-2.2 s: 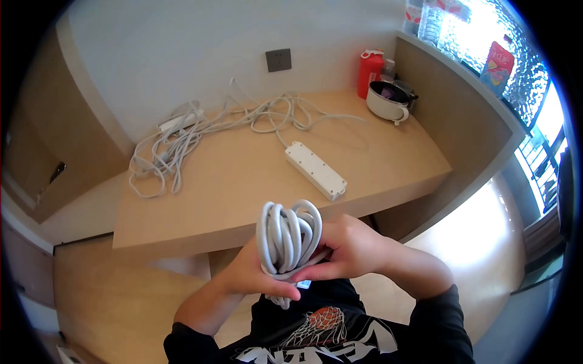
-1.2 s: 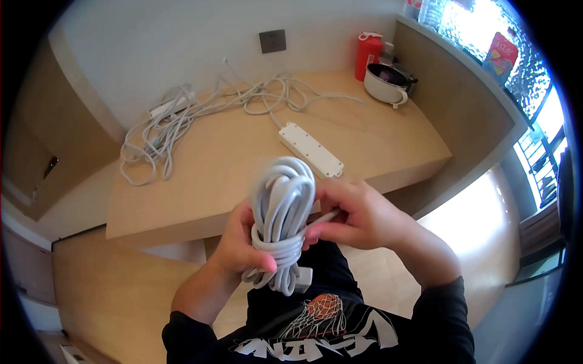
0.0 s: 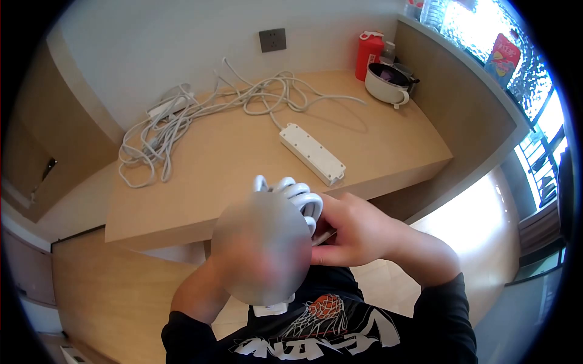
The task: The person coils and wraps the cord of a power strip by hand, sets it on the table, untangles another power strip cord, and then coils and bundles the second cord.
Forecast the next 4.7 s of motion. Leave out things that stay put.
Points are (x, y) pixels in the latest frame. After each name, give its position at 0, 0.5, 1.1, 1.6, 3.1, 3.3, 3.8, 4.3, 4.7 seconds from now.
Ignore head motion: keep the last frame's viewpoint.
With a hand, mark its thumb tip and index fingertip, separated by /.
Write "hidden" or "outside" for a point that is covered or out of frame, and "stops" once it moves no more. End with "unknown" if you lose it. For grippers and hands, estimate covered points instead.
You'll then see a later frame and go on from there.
white power strip with bundled cord: (290, 227) (268, 216) (293, 247) (267, 239) (274, 262) (274, 261) (270, 262) (277, 269) (289, 268)
left hand: (311, 252)/(308, 224) (292, 243)/(279, 211) (279, 239)/(294, 220) (276, 276)/(294, 212) (218, 268)/(300, 217) (233, 273)/(300, 217) (211, 246)/(281, 203) (235, 276)/(293, 218) (258, 276)/(306, 224)
right hand: (303, 259)/(304, 220) (291, 247)/(294, 224) (314, 276)/(297, 218) (309, 256)/(311, 217) (313, 274)/(327, 194) (306, 268)/(311, 199) (299, 263)/(286, 203) (301, 286)/(290, 218) (307, 288)/(305, 232)

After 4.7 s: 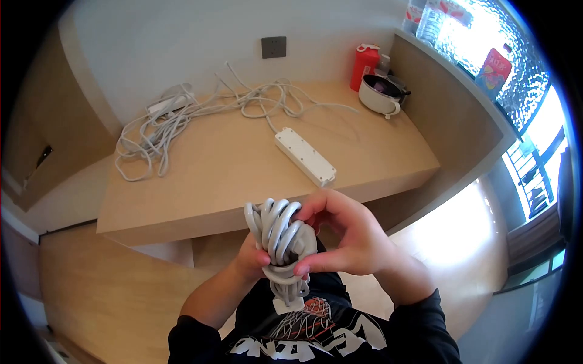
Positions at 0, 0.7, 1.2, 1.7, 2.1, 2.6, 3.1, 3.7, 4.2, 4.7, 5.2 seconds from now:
white power strip with bundled cord: (284, 255) (294, 257) (308, 256) (316, 252) (318, 247) (316, 245) (300, 239) (337, 213) (332, 220) (304, 238) (321, 238)
left hand: (255, 262)/(299, 217) (265, 255)/(307, 231) (278, 255)/(315, 222) (304, 264)/(319, 219) (323, 271)/(325, 224) (314, 245)/(329, 224) (295, 227)/(302, 208) (317, 254)/(318, 190) (348, 260)/(339, 203) (310, 208)/(304, 174) (315, 207)/(313, 180)
right hand: (302, 272)/(301, 220) (325, 275)/(328, 244) (332, 265)/(343, 234) (339, 249)/(334, 240) (355, 228)/(352, 210) (353, 207)/(361, 174) (327, 245)/(338, 219) (347, 276)/(310, 244) (322, 283)/(302, 237) (309, 289)/(302, 250) (329, 286)/(318, 272)

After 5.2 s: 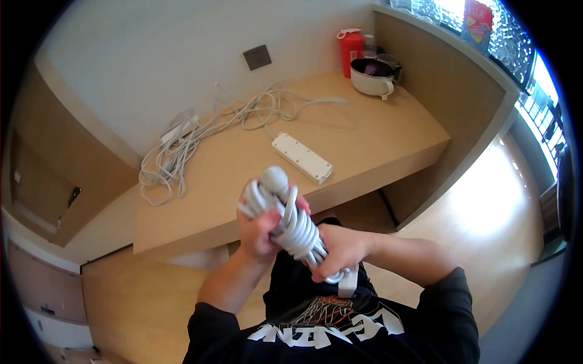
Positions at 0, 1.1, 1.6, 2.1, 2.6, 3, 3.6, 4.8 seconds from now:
white power strip with bundled cord: (299, 237) (375, 98) (349, 110) (344, 111) (343, 112) (341, 114) (348, 120) (200, 127)
left hand: (277, 212)/(281, 187) (286, 146)/(274, 127) (283, 148)/(275, 143) (281, 149)/(273, 147) (280, 146)/(271, 146) (279, 147)/(271, 146) (281, 153)/(274, 151) (184, 175)/(176, 174)
right hand: (317, 280)/(309, 267) (378, 101)/(387, 96) (351, 113)/(366, 106) (339, 105)/(353, 90) (340, 97)/(353, 86) (339, 102)/(352, 91) (350, 108)/(361, 97) (190, 156)/(182, 145)

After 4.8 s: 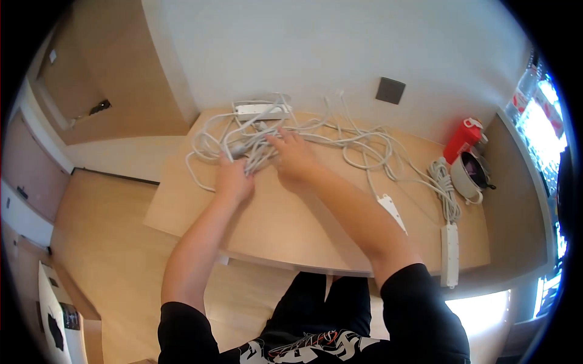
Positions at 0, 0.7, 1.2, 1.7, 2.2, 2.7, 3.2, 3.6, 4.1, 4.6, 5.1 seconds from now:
white power strip with blue sockets: (262, 112) (264, 120) (264, 124) (264, 124) (264, 124) (269, 124) (249, 146) (263, 150) (218, 88) hidden (96, 168)
left hand: (257, 174)/(245, 164) (176, 149)/(169, 149) unknown
right hand: (278, 157)/(276, 140) (440, 9)/(455, 24) (344, 217)/(325, 167) (283, 164)/(294, 154) (313, 210)/(322, 188) (448, 48)/(447, 46) (367, 166)/(361, 150) (410, 223)/(406, 214) (288, 223)/(277, 196) (321, 158)/(324, 150) (404, 90)/(400, 98)

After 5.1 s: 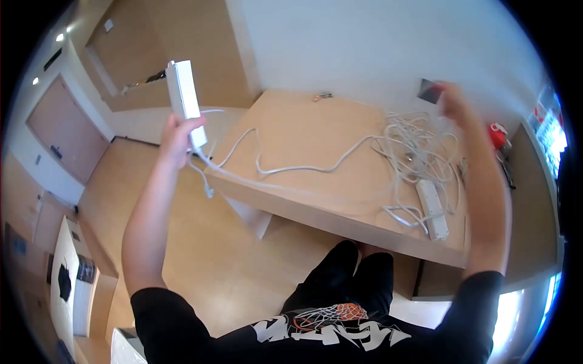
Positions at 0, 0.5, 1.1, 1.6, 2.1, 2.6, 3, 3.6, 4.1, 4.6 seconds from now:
white power strip with blue sockets: (187, 102) (178, 98) (378, 190) (303, 202) (76, 238) (332, 149) (398, 174) (383, 201) (441, 255) (418, 206)
wide white power strip with loose cord: (433, 209) (435, 210) (451, 209) (451, 209) (431, 190) (441, 200) stops
left hand: (199, 116)/(196, 111) (189, 106)/(190, 108) (348, 226)/(346, 170) (248, 199)/(279, 210) (65, 246)/(70, 229) (317, 156)/(329, 138) (386, 197)/(387, 181) (343, 186)/(341, 166) (339, 150)/(334, 155) outside
right hand: (437, 84)/(434, 91) (463, 47)/(455, 49) (320, 284)/(317, 272) (370, 212)/(371, 190) (413, 147)/(411, 119) (435, 168)/(435, 163) (381, 195)/(394, 178) (378, 215)/(394, 182) (451, 269)/(459, 225) (403, 182)/(414, 162)

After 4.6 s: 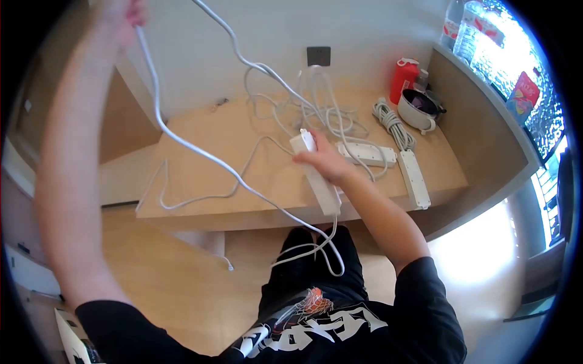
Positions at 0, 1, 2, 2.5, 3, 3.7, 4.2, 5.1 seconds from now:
white power strip with blue sockets: (317, 173) (321, 170) (251, 145) (319, 51) (318, 93) (355, 212) (346, 264) (327, 257)
wide white power strip with loose cord: (366, 155) hidden (292, 158) (327, 155) (311, 159) stops
right hand: (298, 156)/(308, 131) (326, 184)/(313, 169) (247, 151)/(243, 129) (328, 48)/(331, 51) (332, 104)/(335, 85) (475, 206)/(445, 170) (345, 264)/(344, 239) (347, 281)/(346, 290)

